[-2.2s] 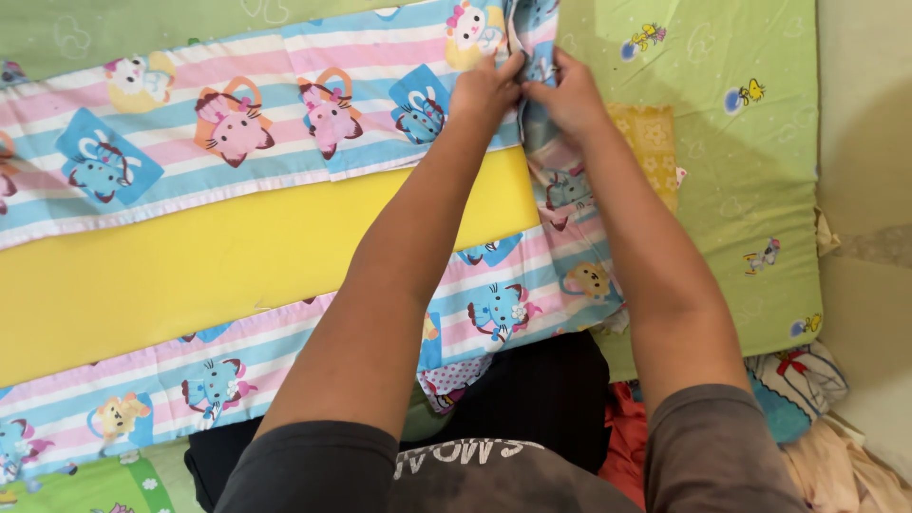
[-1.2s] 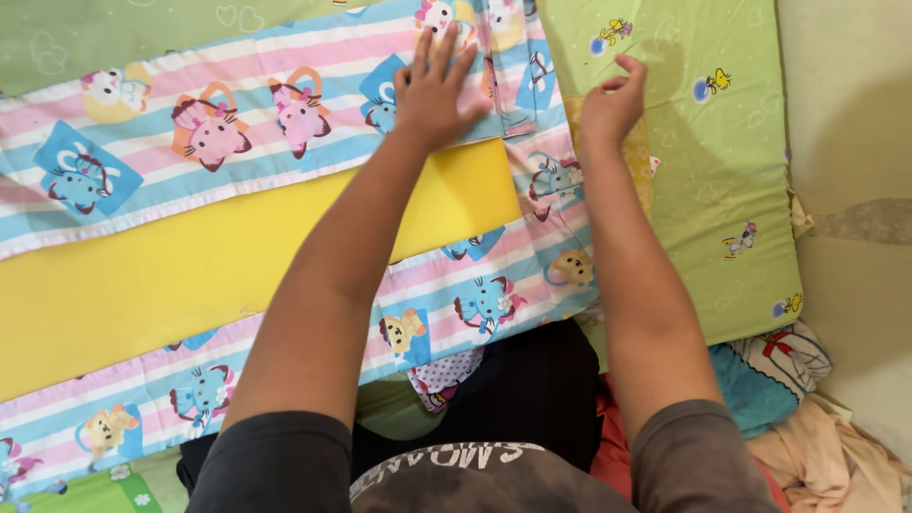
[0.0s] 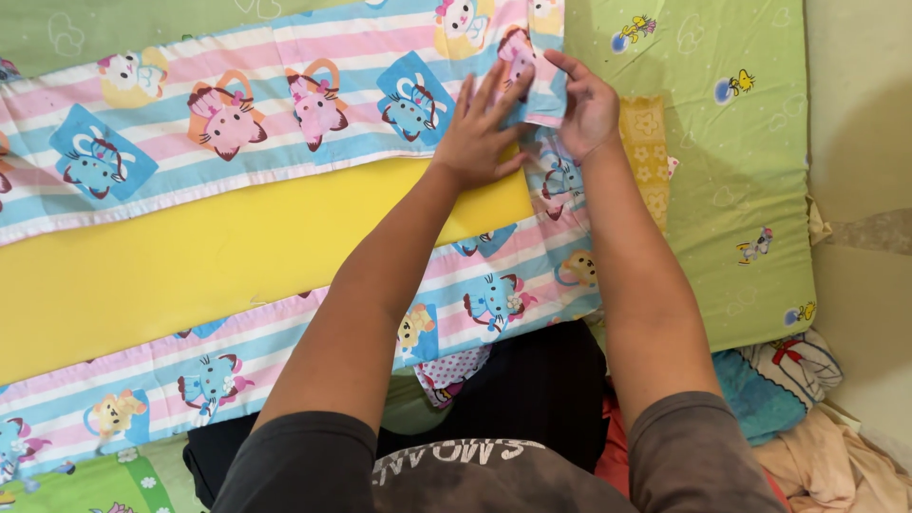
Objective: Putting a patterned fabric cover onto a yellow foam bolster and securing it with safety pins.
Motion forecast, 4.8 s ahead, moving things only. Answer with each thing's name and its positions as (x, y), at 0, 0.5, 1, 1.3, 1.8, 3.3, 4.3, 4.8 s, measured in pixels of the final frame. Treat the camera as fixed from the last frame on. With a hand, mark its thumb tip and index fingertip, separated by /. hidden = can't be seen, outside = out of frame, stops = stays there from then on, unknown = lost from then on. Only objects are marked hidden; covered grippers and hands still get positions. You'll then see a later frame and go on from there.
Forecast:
pink and blue striped cartoon fabric cover: (316, 114) (317, 119) (313, 112) (297, 109) (309, 104) (308, 105) (306, 100) (304, 94)
left hand: (525, 158)/(523, 130) (480, 121)/(472, 88) (466, 124)/(478, 87) (475, 125)/(498, 106) (501, 151)/(516, 110) (516, 125)/(504, 126) (496, 15)/(480, 1) unknown
right hand: (566, 79)/(552, 52) (548, 25)/outside (516, 78)/(515, 70) (504, 76)/(496, 64) (586, 19)/(570, 10) (532, 81)/(563, 64) (451, 101)/(476, 52) (499, 123)/(514, 92)

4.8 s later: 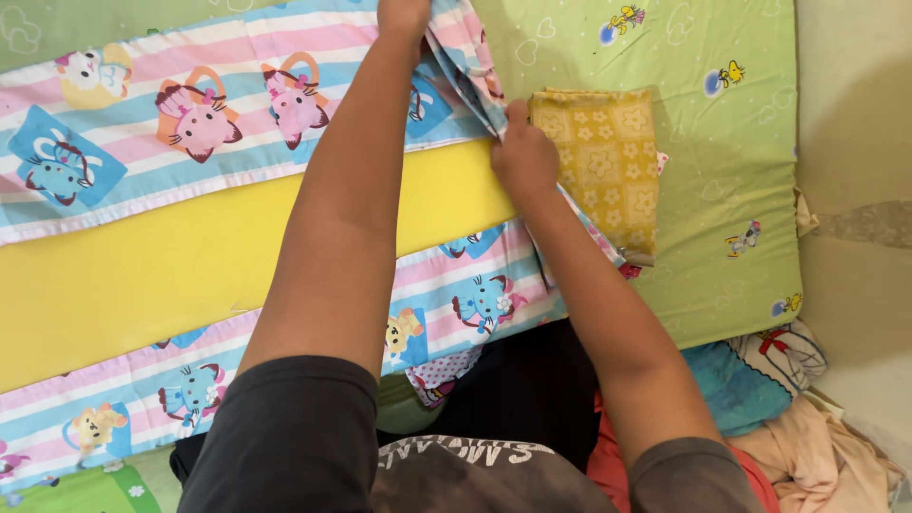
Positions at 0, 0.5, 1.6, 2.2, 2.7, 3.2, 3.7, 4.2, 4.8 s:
pink and blue striped cartoon fabric cover: (292, 111) (283, 96) (290, 92) (298, 92) stops
right hand: (491, 138)/(506, 108) (461, 153)/(462, 138) (451, 175)/(456, 178) (527, 239)/(537, 211) (474, 273)/(471, 267) (497, 267)/(487, 260) (523, 208)/(543, 200) (516, 161)/(517, 161) (481, 187)/(477, 173)

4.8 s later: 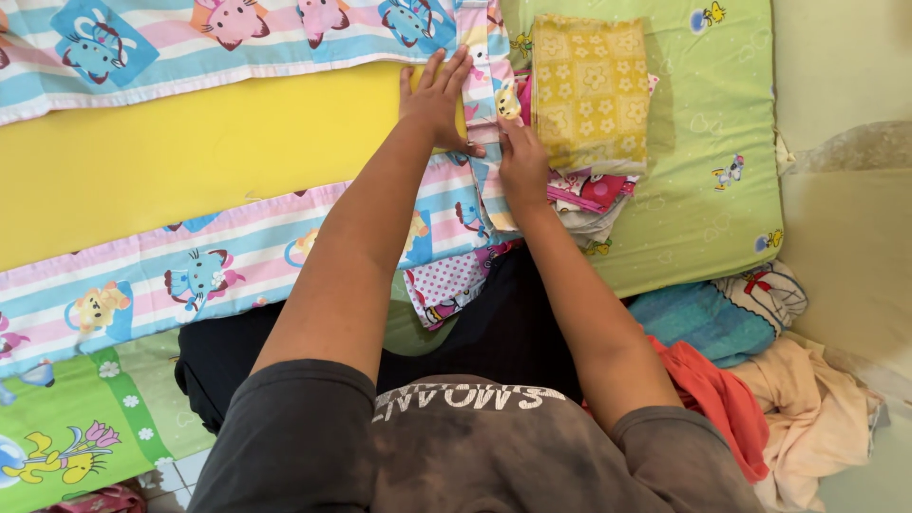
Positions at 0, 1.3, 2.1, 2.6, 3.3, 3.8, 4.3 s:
pink and blue striped cartoon fabric cover: (322, 20) (331, 29) (330, 30) (330, 29) (278, 263) (271, 274) (262, 240)
yellow foam bolster: (217, 144) (217, 144) (217, 144) (217, 144) (217, 144) (217, 144) (217, 168)
metal safety pin: hidden hidden hidden (497, 51) (510, 125) (494, 146) (492, 117)
left hand: (479, 163)/(467, 57) (488, 171)/(475, 69) (490, 172)/(475, 70) (487, 174)/(472, 73) (470, 265)/(459, 215) (420, 261)/(446, 234) (408, 232)/(435, 198)
right hand: (502, 134)/(499, 118) (531, 45)/(526, 45) (524, 48)/(515, 39) (515, 56)/(510, 54) (507, 151)/(514, 148) (496, 168)/(503, 169) (503, 144)/(508, 139)

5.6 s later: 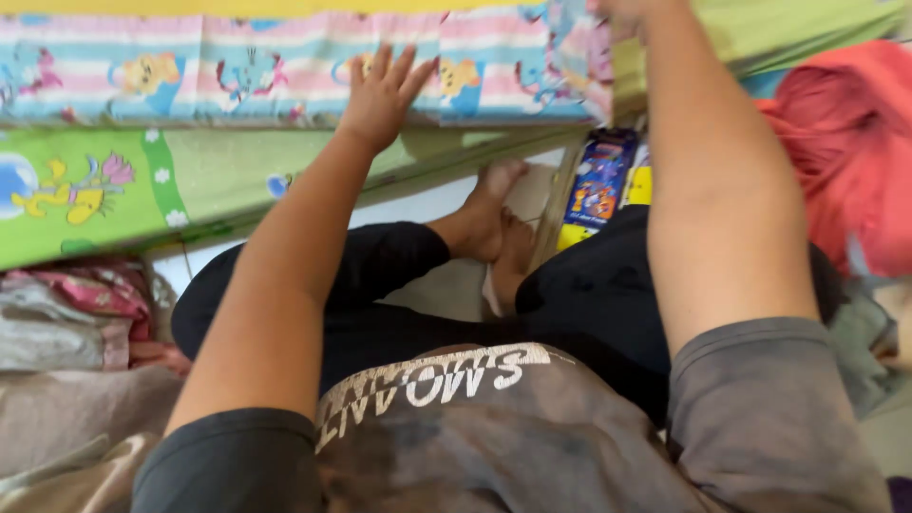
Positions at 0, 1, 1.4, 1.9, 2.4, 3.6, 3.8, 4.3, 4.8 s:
pink and blue striped cartoon fabric cover: (299, 68) (345, 97) (343, 116) (351, 124) (346, 136) (350, 118) (348, 118) stops
yellow foam bolster: (256, 9) (328, 3) stops
left hand: (393, 101)/(433, 56) (548, 84)/(529, 65) (529, 95)/(518, 104) (538, 110)/(529, 107) (555, 112)/(544, 114) (529, 153)/(504, 118) (526, 159)/(509, 122) (514, 86)/(505, 67) (517, 58)/(515, 55)

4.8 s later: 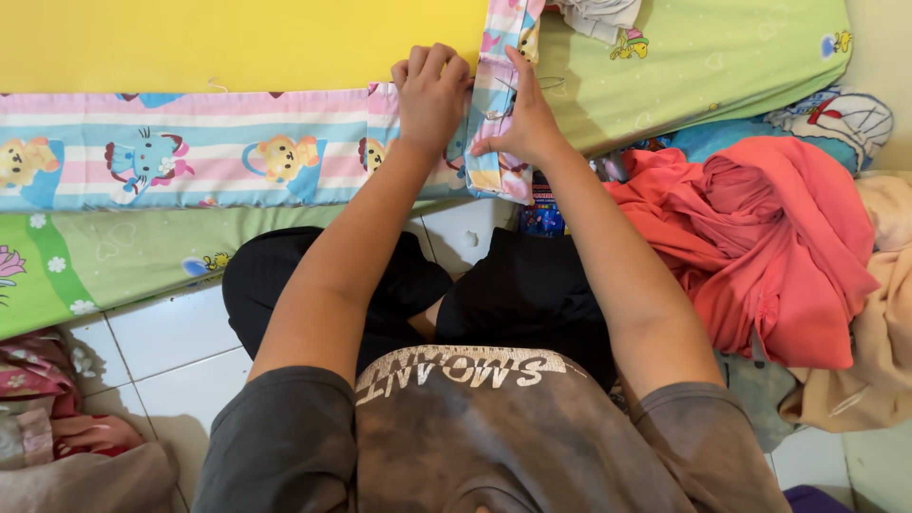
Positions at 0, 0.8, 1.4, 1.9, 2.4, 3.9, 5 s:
left hand: (467, 81)/(464, 79) (496, 91)/(477, 94) (481, 90)/(483, 84) (493, 94)/(493, 89) (499, 81)/(508, 72) (465, 76)/(445, 73) (480, 90)/(484, 75)
right hand: (474, 155)/(511, 46) (476, 148)/(513, 49) (478, 133)/(492, 129) (495, 137)/(511, 140) (488, 147)/(502, 149) (488, 147)/(499, 148) (489, 135)/(504, 143)

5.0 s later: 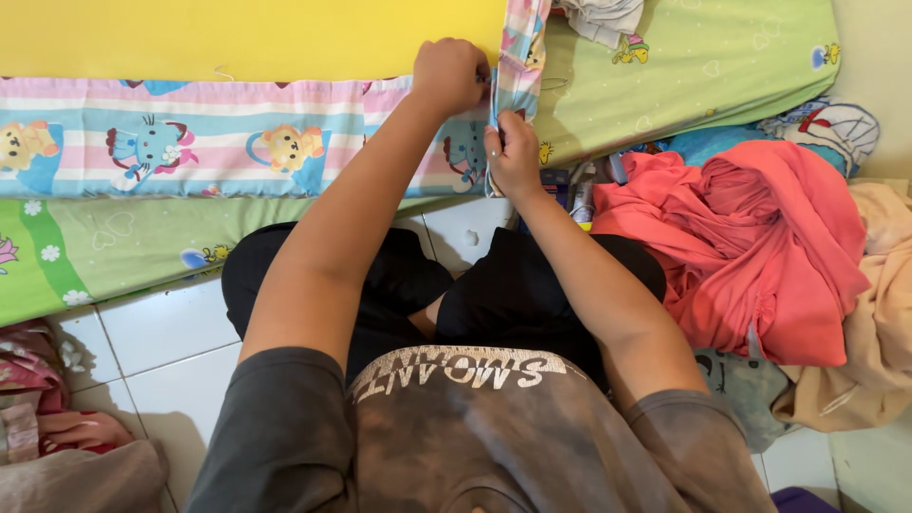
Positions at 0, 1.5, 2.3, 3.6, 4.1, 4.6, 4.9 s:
pink and blue striped cartoon fabric cover: (289, 140) (296, 147) (295, 147) (311, 145) stops
left hand: (480, 87)/(484, 72) (482, 87)/(484, 84) (493, 74)/(488, 76) (489, 117)/(497, 98) (495, 153)/(497, 90) (495, 155)/(496, 83) (494, 157)/(495, 83)
right hand: (489, 129)/(503, 137) (475, 125)/(503, 124) (473, 140)/(481, 138) (475, 214)/(479, 196) (516, 153)/(501, 151) (509, 125)/(513, 122) (521, 113)/(523, 114)

